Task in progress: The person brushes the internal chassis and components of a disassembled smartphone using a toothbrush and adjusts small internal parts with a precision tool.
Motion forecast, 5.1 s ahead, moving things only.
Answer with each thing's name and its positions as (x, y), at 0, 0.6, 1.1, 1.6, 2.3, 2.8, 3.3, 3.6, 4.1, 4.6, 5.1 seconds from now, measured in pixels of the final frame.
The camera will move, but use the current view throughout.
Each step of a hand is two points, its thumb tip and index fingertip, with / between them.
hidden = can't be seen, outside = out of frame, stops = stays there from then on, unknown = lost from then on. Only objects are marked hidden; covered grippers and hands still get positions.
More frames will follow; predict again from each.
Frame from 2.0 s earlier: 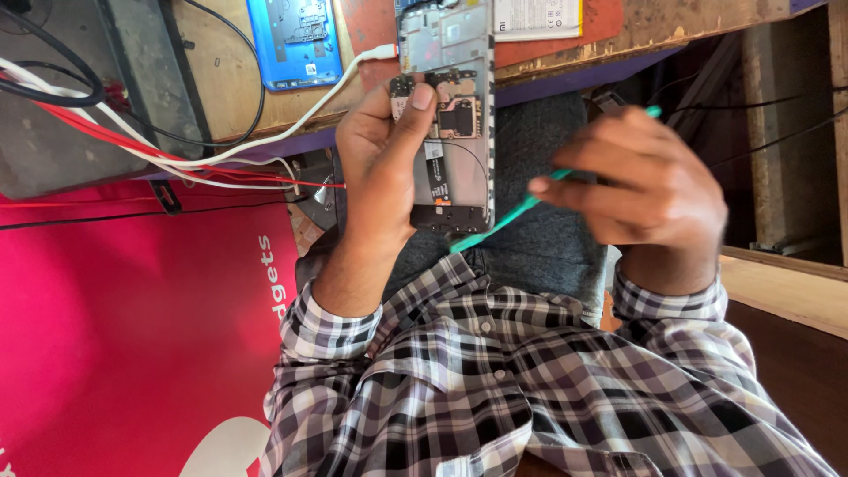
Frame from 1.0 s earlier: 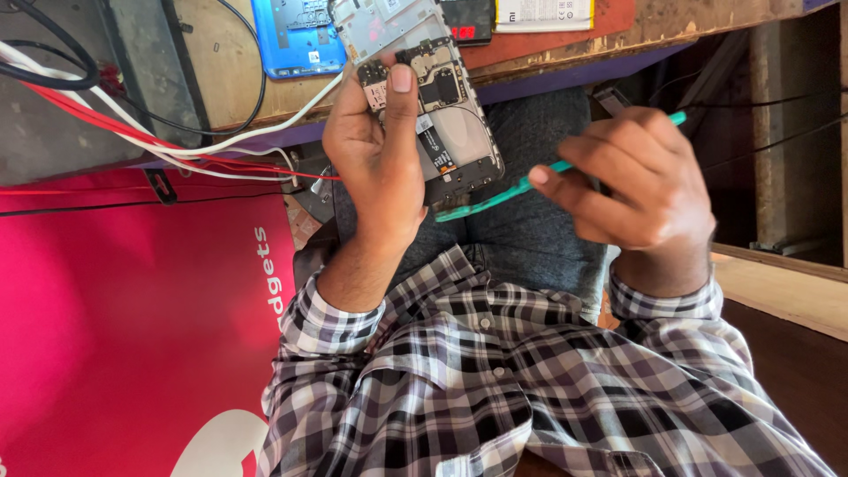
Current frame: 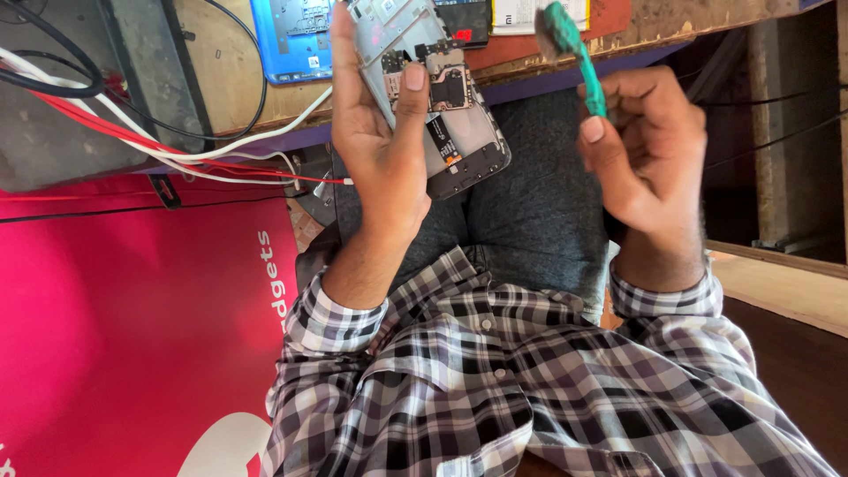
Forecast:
disassembled smartphone with circuit board: (429, 90) (410, 94) (401, 111) (422, 119) (424, 122) stops
green toothbrush: (592, 90) (546, 148) (479, 203) (464, 234) (527, 173) (524, 166) (484, 206) (484, 214) (498, 189) (522, 168) (492, 205)
left hand: (416, 77)/(347, 23) (379, 74)/(403, 25) (372, 79)/(387, 53) (392, 86)/(407, 70) (396, 89)/(411, 70) (399, 90)/(415, 73) (397, 86)/(410, 63) (403, 85)/(418, 65) stops
right hand: (597, 115)/(602, 106) (539, 174)/(544, 137) (494, 222)/(495, 188) (503, 220)/(499, 212) (512, 211)/(508, 192) (513, 204)/(512, 178) (503, 228)/(493, 209) (506, 217)/(501, 199) (514, 217)/(506, 196) (513, 217)/(504, 196) (511, 221)/(497, 195)

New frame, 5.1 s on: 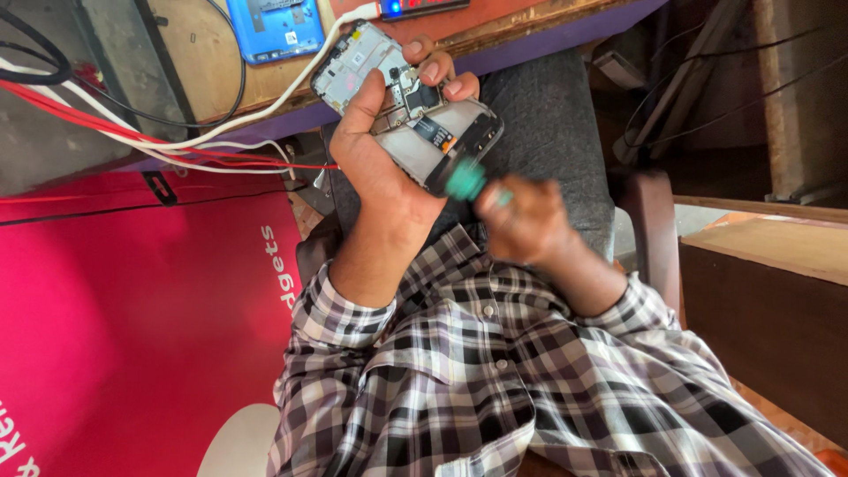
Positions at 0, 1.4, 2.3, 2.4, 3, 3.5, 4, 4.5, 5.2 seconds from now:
disassembled smartphone with circuit board: (407, 106) (401, 106) (425, 108) (425, 106) (436, 111) (424, 113) (419, 115) (400, 117) (426, 126)
black tweezers: hidden hidden (575, 183) (576, 181) (553, 141) (541, 238) (526, 270) (540, 270) (539, 269)
left hand: (375, 71)/(389, 44) (358, 71)/(374, 53) (384, 73)/(415, 58) (390, 76)/(418, 57) (408, 83)/(434, 52) (397, 91)/(421, 57) (394, 93)/(420, 62) (381, 100)/(401, 70) (403, 106)/(426, 77)
right hand: (504, 204)/(486, 179) outside (521, 181)/(533, 161) (519, 178)/(532, 155) (533, 156)/(519, 156) (491, 189)/(504, 160) (478, 185)/(492, 180) (475, 184)/(495, 180) (488, 200)/(506, 193)

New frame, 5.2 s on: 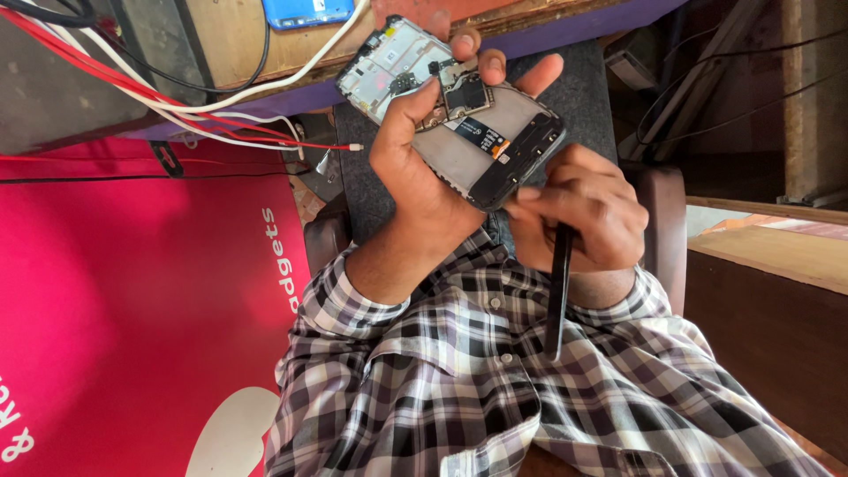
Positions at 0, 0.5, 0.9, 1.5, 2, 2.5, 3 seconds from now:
disassembled smartphone with circuit board: (452, 111) (425, 105) (417, 101) (418, 102) (430, 105) (422, 98) (460, 98)
black tweezers: (560, 268) (594, 237) (609, 224) (596, 231) (581, 236) (573, 244) (569, 221)
left hand: (430, 89)/(456, 59) (412, 84)/(443, 61) (410, 90)/(416, 35) (410, 92)/(426, 43) (416, 87)/(450, 60) (410, 86)/(441, 44) (443, 77)/(463, 41)
right hand: (511, 193)/(532, 187) (517, 184)/(532, 178) (515, 178)/(528, 177) (520, 173)/(532, 178) (530, 165)/(542, 167) (521, 172)/(540, 168) (542, 170)/(551, 160)

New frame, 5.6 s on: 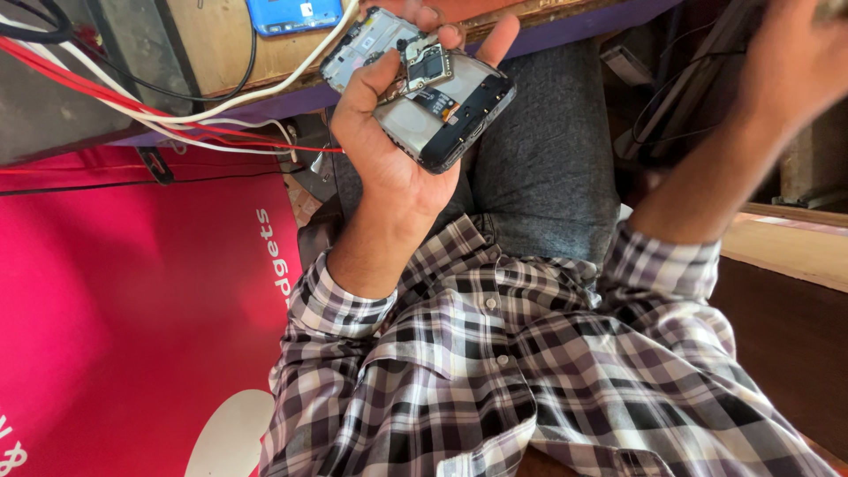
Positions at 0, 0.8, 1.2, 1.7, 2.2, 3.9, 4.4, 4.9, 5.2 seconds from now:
disassembled smartphone with circuit board: (419, 87) (405, 84) (406, 85) (401, 82) (406, 85) (399, 83) (399, 78) (442, 83) (445, 100)
left hand: (390, 53)/(404, 31) (380, 54)/(396, 32) (380, 55)/(396, 36) (380, 56)/(393, 31) (383, 56)/(399, 37) (374, 56)/(388, 3) (375, 51)/(390, 11) (423, 55)/(452, 13) (433, 69)/(463, 16)

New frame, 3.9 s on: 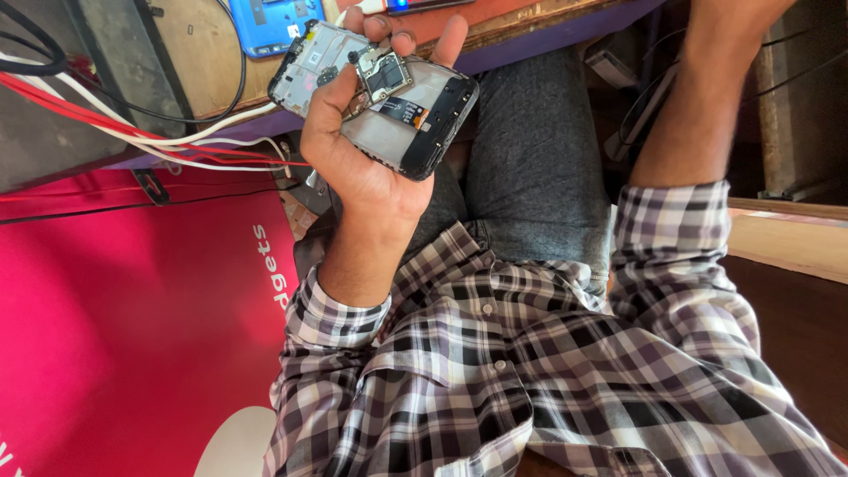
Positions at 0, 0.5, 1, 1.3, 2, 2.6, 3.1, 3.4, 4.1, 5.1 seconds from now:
disassembled smartphone with circuit board: (375, 98) (375, 93) (416, 98) (422, 112) (436, 118) (431, 116) stops
green toothbrush: hidden hidden hidden (671, 82) (529, 200) (545, 193) (550, 198) (561, 192) (545, 203) (557, 191)
left hand: (349, 73)/(360, 21) (349, 68)/(361, 29) (396, 71)/(422, 29) (408, 83)/(434, 31) (427, 97)/(453, 36) (421, 94)/(443, 39) (424, 96)/(445, 31) (430, 94)/(453, 32) (427, 99)/(448, 33) (426, 100)/(458, 19)

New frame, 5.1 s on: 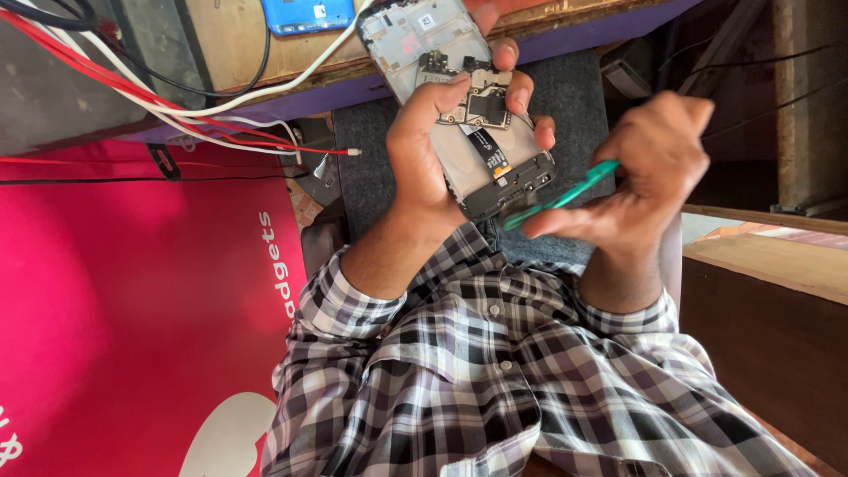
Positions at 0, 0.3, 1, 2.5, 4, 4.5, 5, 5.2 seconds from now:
disassembled smartphone with circuit board: (457, 103) (455, 103) (445, 92) (456, 93) (458, 97) (465, 98) stops
green toothbrush: (578, 189) (627, 160) (613, 153) (579, 180) (565, 196) stops
left hand: (457, 87)/(495, 8) (456, 87)/(498, 2) (453, 80)/(486, 24) (450, 72)/(485, 53) (457, 81)/(486, 48) (466, 80)/(498, 46) stops
right hand: (544, 231)/(617, 178) (577, 201)/(658, 162) (570, 187)/(644, 156) (515, 233)/(620, 174) (520, 245)/(610, 179) (514, 251)/(603, 178) (507, 263)/(605, 184) (511, 260)/(598, 180)

